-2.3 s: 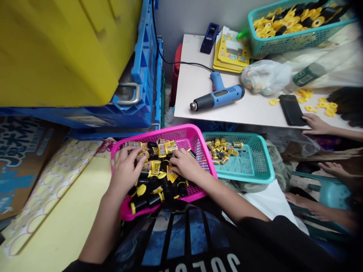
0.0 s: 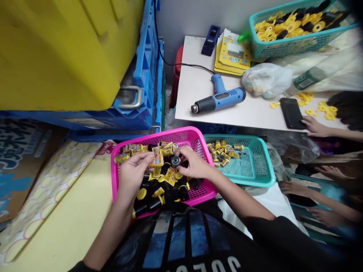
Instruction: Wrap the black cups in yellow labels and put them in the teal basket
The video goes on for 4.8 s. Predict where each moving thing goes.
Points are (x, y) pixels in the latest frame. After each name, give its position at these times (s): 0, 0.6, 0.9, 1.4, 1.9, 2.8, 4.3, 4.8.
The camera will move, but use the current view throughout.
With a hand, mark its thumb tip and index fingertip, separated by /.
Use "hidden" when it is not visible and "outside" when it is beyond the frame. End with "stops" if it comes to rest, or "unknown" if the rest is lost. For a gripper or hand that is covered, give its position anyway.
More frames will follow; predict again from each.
yellow label sleeve: (156, 157) (149, 157) (151, 158) (158, 162) (163, 162) hidden hidden hidden
black cup with yellow rim: (176, 161) (189, 142) stops
black cup with yellow rim: hidden hidden (176, 182) (176, 162) (173, 162) (133, 161) hidden hidden
yellow label sleeve: hidden hidden hidden hidden hidden (172, 175) (168, 167) (171, 159)
left hand: (155, 155)/(153, 154) (154, 156)/(148, 150) (149, 156)/(147, 153) (158, 161)/(159, 157) (167, 167)/(165, 158) (139, 160)/(141, 154) (171, 171)/(164, 161) (172, 160)/(162, 148)
right hand: (180, 168)/(178, 160) (169, 180)/(166, 171) (174, 190)/(167, 178) (179, 171)/(175, 155) (175, 172)/(174, 158) (173, 163)/(173, 162) (173, 163)/(174, 162) (173, 154)/(172, 145)

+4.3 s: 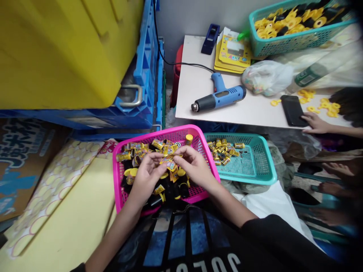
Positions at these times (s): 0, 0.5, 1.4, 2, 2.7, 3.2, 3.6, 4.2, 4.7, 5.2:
yellow label sleeve: (169, 163) (172, 156) (163, 157) (172, 163) (166, 168) hidden hidden hidden hidden hidden
black cup with yellow rim: hidden hidden (185, 158) (183, 159) (173, 166) (161, 156) (154, 150) hidden hidden hidden
yellow label sleeve: hidden hidden hidden hidden hidden (175, 174) (174, 173) (176, 166) (177, 160) (173, 149)
left hand: (171, 167)/(165, 158) (173, 157)/(162, 145) (160, 158)/(158, 155) (172, 165)/(172, 158) (178, 171)/(174, 162) unknown
right hand: (173, 159)/(174, 158) (173, 151)/(172, 142) (185, 161)/(182, 153) (184, 159)/(183, 155) (181, 162)/(172, 159) (182, 150)/(180, 155) (173, 172)/(174, 170) (180, 172)/(176, 162) (177, 158)/(181, 155) (187, 136)/(182, 135)

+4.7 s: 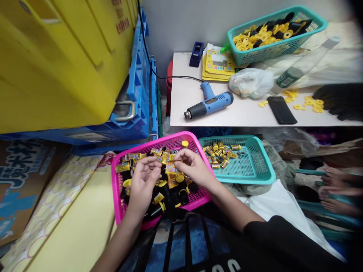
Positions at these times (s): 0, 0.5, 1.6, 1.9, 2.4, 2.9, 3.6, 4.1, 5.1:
yellow label sleeve: (171, 166) (167, 156) (162, 166) (164, 166) (160, 166) (160, 171) (165, 167) hidden hidden
black cup with yellow rim: hidden hidden (179, 158) (174, 164) (171, 164) (166, 170) (172, 170) hidden hidden
left hand: (164, 168)/(158, 160) (164, 155)/(159, 149) (158, 164)/(158, 162) (161, 164)/(162, 163) (169, 171)/(163, 162) (173, 175)/(168, 166) (167, 170)/(167, 160) (153, 170)/(149, 156) (205, 142)/(205, 129)
right hand: (172, 165)/(176, 162) (180, 143)/(176, 142) (183, 156)/(183, 153) (177, 163)/(178, 159) (172, 169)/(175, 159) (174, 162)/(166, 166) (169, 182)/(169, 164) (186, 159)/(184, 151) (167, 159)/(163, 147)

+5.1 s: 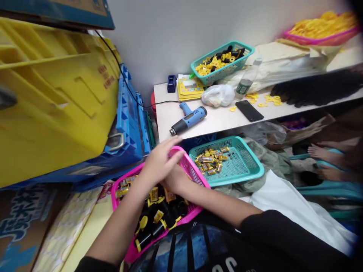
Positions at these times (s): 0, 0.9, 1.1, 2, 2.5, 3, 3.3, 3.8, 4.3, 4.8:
bunch of labeled black cups: hidden (136, 181) (149, 172) hidden hidden hidden hidden hidden hidden hidden
black cup with yellow label: hidden hidden hidden hidden (171, 168) (183, 154) hidden hidden hidden hidden
left hand: (181, 151)/(180, 141) (136, 181)/(133, 181) (155, 171)/(153, 167) (140, 174)/(138, 171) (151, 183)/(154, 184) (133, 187)/(134, 180) (167, 174)/(167, 166) (143, 194)/(143, 190) (175, 171)/(173, 157) (158, 194)/(158, 190)
right hand: (159, 174)/(154, 164) (192, 156)/(192, 150) (222, 149)/(223, 144) (165, 164)/(169, 160) (167, 163)/(167, 160) (185, 154)/(184, 151) (195, 150)/(193, 146) (176, 167)/(172, 162) (179, 188)/(179, 186) (164, 176)/(164, 172)

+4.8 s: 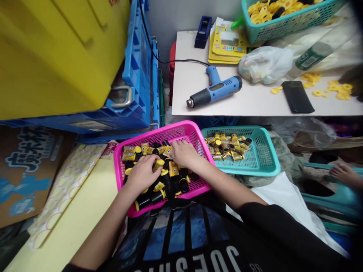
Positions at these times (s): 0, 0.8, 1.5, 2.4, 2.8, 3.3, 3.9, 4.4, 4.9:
black cup with yellow label: hidden hidden hidden (135, 151) (133, 153) (131, 148) (173, 136) hidden hidden
black cup with yellow label: hidden hidden hidden hidden (143, 148) (143, 147) (203, 136) hidden hidden
black cup with yellow label: hidden hidden hidden hidden hidden hidden hidden (187, 162) (200, 152)
left hand: (161, 167)/(161, 163) (150, 155)/(152, 148) (175, 151)/(175, 147) (129, 155)/(130, 151) (133, 155)/(132, 149) (136, 150)/(133, 145) (177, 140)/(176, 129) (137, 175)/(135, 172) (169, 169)/(171, 152)
right hand: (169, 151)/(170, 146) (162, 152)/(159, 147) (201, 137)/(201, 133) (194, 145)/(197, 139) (181, 148)/(180, 147) (144, 151)/(145, 144) (194, 140)/(197, 129) (185, 161)/(182, 156) (195, 157)/(189, 143)

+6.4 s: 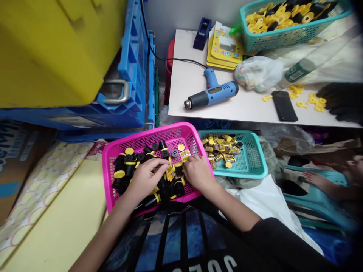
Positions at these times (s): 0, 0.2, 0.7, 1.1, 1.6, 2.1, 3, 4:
yellow label sleeve: (170, 172) (170, 172) (159, 171) (146, 166) (132, 163) (134, 147) (135, 156) (134, 166)
black cup with yellow rim: hidden hidden hidden hidden hidden hidden (153, 142) (142, 164)
left hand: (167, 165)/(169, 165) (163, 162)/(164, 162) (153, 164)/(153, 156) (141, 168)/(140, 166) (135, 167)/(132, 147) (131, 148)/(131, 146) (130, 157)/(134, 156) (147, 170)/(143, 158)
right hand: (184, 170)/(187, 171) (181, 163)/(183, 165) (170, 170)/(163, 173) (161, 156)/(158, 155) (130, 162)/(133, 147) (152, 134)/(156, 138) (155, 148)/(155, 138) (148, 160)/(140, 157)

